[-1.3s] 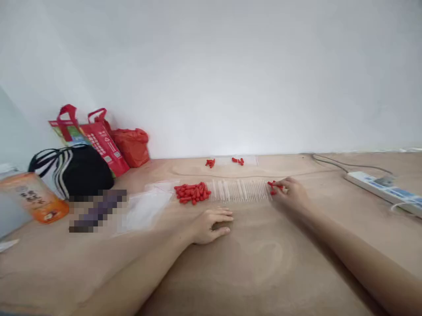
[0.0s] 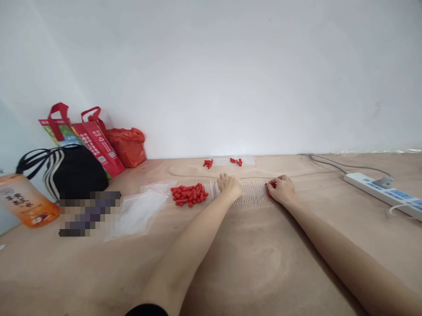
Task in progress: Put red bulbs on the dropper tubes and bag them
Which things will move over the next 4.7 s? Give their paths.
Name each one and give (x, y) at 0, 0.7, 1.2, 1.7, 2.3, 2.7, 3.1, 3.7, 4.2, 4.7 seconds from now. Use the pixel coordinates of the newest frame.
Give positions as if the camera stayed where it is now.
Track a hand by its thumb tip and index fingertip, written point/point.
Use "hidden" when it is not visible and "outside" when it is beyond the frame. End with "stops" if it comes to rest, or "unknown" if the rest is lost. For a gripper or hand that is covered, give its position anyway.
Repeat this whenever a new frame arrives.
red rubber bulb: (272, 185) (241, 215) (244, 215) (247, 211) (246, 212) (244, 214) (243, 216) stops
left hand: (239, 185)/(234, 184) (222, 218)/(227, 219) (225, 218)/(228, 219) (227, 215)/(228, 215) (228, 215)/(231, 215) (229, 215)/(231, 215) (229, 215)/(232, 216) (230, 217)/(233, 215) stops
right hand: (270, 183)/(269, 185) (244, 219)/(238, 218) (244, 217)/(240, 216) (245, 214)/(243, 212) (243, 215)/(239, 213) (242, 218)/(238, 215) (243, 218)/(236, 216) (243, 218)/(238, 218) stops

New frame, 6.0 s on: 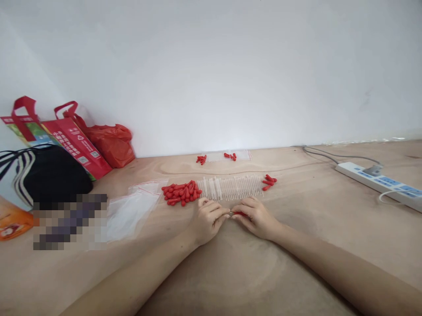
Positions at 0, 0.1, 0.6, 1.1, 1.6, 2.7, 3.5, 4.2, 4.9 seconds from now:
red rubber bulb: (238, 213) (239, 213) (241, 216) (241, 214) (240, 201) (260, 176) stops
clear glass dropper tube: (228, 213) (228, 213) (229, 215) (229, 213) (226, 205) (262, 187) stops
red rubber bulb: (266, 188) (266, 188) (266, 188) (266, 188) (266, 188) hidden (267, 188) (256, 194) (249, 210)
left hand: (228, 214)/(231, 214) (227, 214)/(230, 212) (225, 214)/(225, 217) (225, 213)/(227, 217) (224, 207)/(226, 208) (225, 212)/(227, 213) (216, 191)/(214, 192) (224, 185)/(219, 185) (219, 210)/(222, 209)
right hand: (235, 217)/(231, 216) (236, 216)/(234, 214) (237, 217)/(237, 217) (237, 216)/(236, 216) (233, 210)/(235, 199) (261, 177)/(265, 174) (268, 190)/(267, 190) (257, 198)/(249, 192) (247, 216)/(245, 208)

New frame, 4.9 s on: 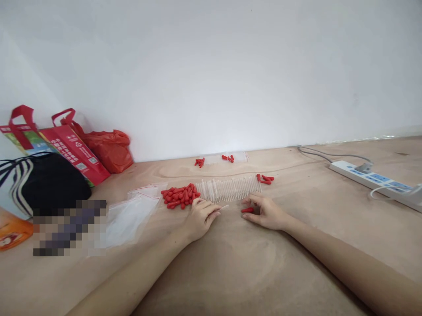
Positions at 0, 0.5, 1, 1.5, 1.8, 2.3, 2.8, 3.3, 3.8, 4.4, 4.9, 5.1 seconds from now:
red rubber bulb: (247, 211) (238, 209) (238, 212) (239, 214) (240, 216) (239, 216) (240, 211) (245, 190) (261, 178) stops
clear glass dropper tube: (222, 208) (226, 209) (227, 211) (229, 213) (230, 215) (229, 217) (229, 212) (232, 202) (265, 189) (268, 190) stops
left hand: (218, 212)/(221, 210) (221, 211)/(224, 213) (222, 212)/(227, 212) (224, 215)/(230, 214) (224, 216)/(230, 216) (226, 218)/(232, 217) (228, 214)/(232, 213) (228, 212)/(229, 206) (224, 210)/(227, 209) (223, 210)/(225, 212) (215, 187)/(212, 186) (219, 185)/(213, 183)
right hand: (246, 217)/(243, 209) (239, 212)/(235, 213) (237, 216)/(235, 217) (238, 215)/(234, 216) (237, 219)/(235, 219) (236, 220)/(234, 219) (234, 215)/(233, 213) (240, 193)/(240, 192) (260, 177)/(265, 168) (263, 177)/(265, 179) (266, 176)/(266, 179) (267, 172)/(268, 175)

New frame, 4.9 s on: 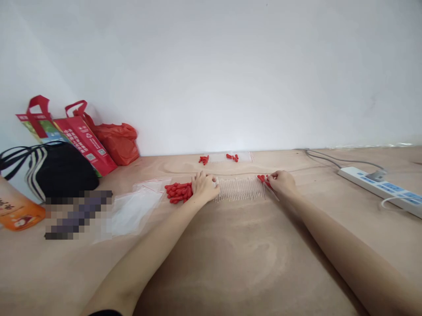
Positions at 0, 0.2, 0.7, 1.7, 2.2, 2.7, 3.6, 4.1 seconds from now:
red rubber bulb: (274, 176) (274, 173) (251, 195) (240, 206) (241, 209) (241, 212) (239, 212) (240, 209)
left hand: (218, 185)/(215, 183) (221, 182)/(216, 181) (223, 178)/(219, 178) (224, 207)/(227, 207) (224, 209)/(230, 209) (224, 211)/(229, 211) stops
right hand: (270, 177)/(270, 180) (272, 173)/(272, 176) (252, 197)/(251, 197) (240, 209)/(234, 209) (240, 211)/(235, 212) (238, 215)/(236, 214) (234, 215)/(233, 215) (235, 215)/(234, 212)

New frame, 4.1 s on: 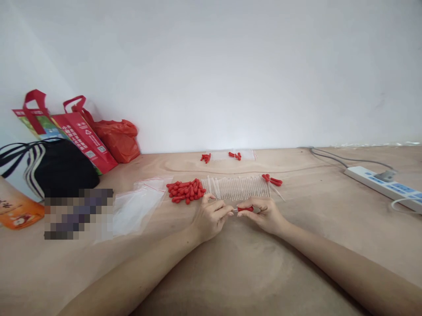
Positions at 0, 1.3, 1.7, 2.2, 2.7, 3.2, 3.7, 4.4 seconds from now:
red rubber bulb: (245, 209) (272, 178) stops
clear glass dropper tube: (233, 210) (275, 191) stops
red rubber bulb: (275, 181) (275, 181) (278, 180) (258, 197) (256, 206) (253, 205) (248, 209) (247, 212)
left hand: (231, 211)/(234, 213) (229, 207)/(231, 210) (217, 200)/(217, 198) (220, 183)/(215, 183) (221, 180)/(215, 179) (230, 207)/(232, 206) (230, 208)/(234, 208) (231, 210)/(236, 211)
right hand: (240, 216)/(238, 213) (276, 176)/(279, 177) (276, 178)/(280, 182) (257, 198)/(255, 196) (254, 209)/(248, 201) (251, 207)/(247, 207) (248, 213)/(241, 209) (246, 214)/(241, 214)

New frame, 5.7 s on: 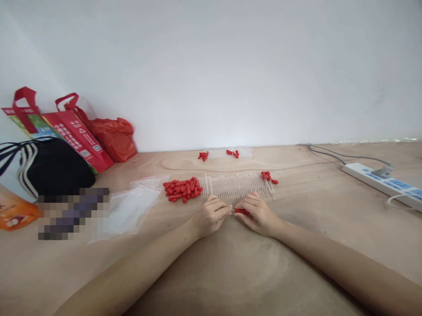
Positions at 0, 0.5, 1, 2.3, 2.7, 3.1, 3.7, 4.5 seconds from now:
red rubber bulb: (241, 212) (240, 193) (274, 173) (277, 179) stops
clear glass dropper tube: (231, 212) (227, 204) (276, 187) (277, 192) stops
red rubber bulb: (274, 182) (274, 182) (274, 182) (281, 178) (274, 181) (244, 209) stops
left hand: (229, 211)/(234, 212) (230, 210)/(234, 202) (229, 208)/(233, 205) (210, 178)/(202, 179) (209, 175)/(203, 176) (223, 204)/(224, 208) (222, 207)/(226, 208) (221, 209)/(230, 209)
right hand: (236, 215)/(236, 214) (237, 195)/(238, 189) (272, 176)/(275, 174) (282, 181)/(278, 177) (272, 183)/(268, 179) (250, 212)/(241, 206) (243, 210)/(240, 210) (241, 212)/(239, 213)

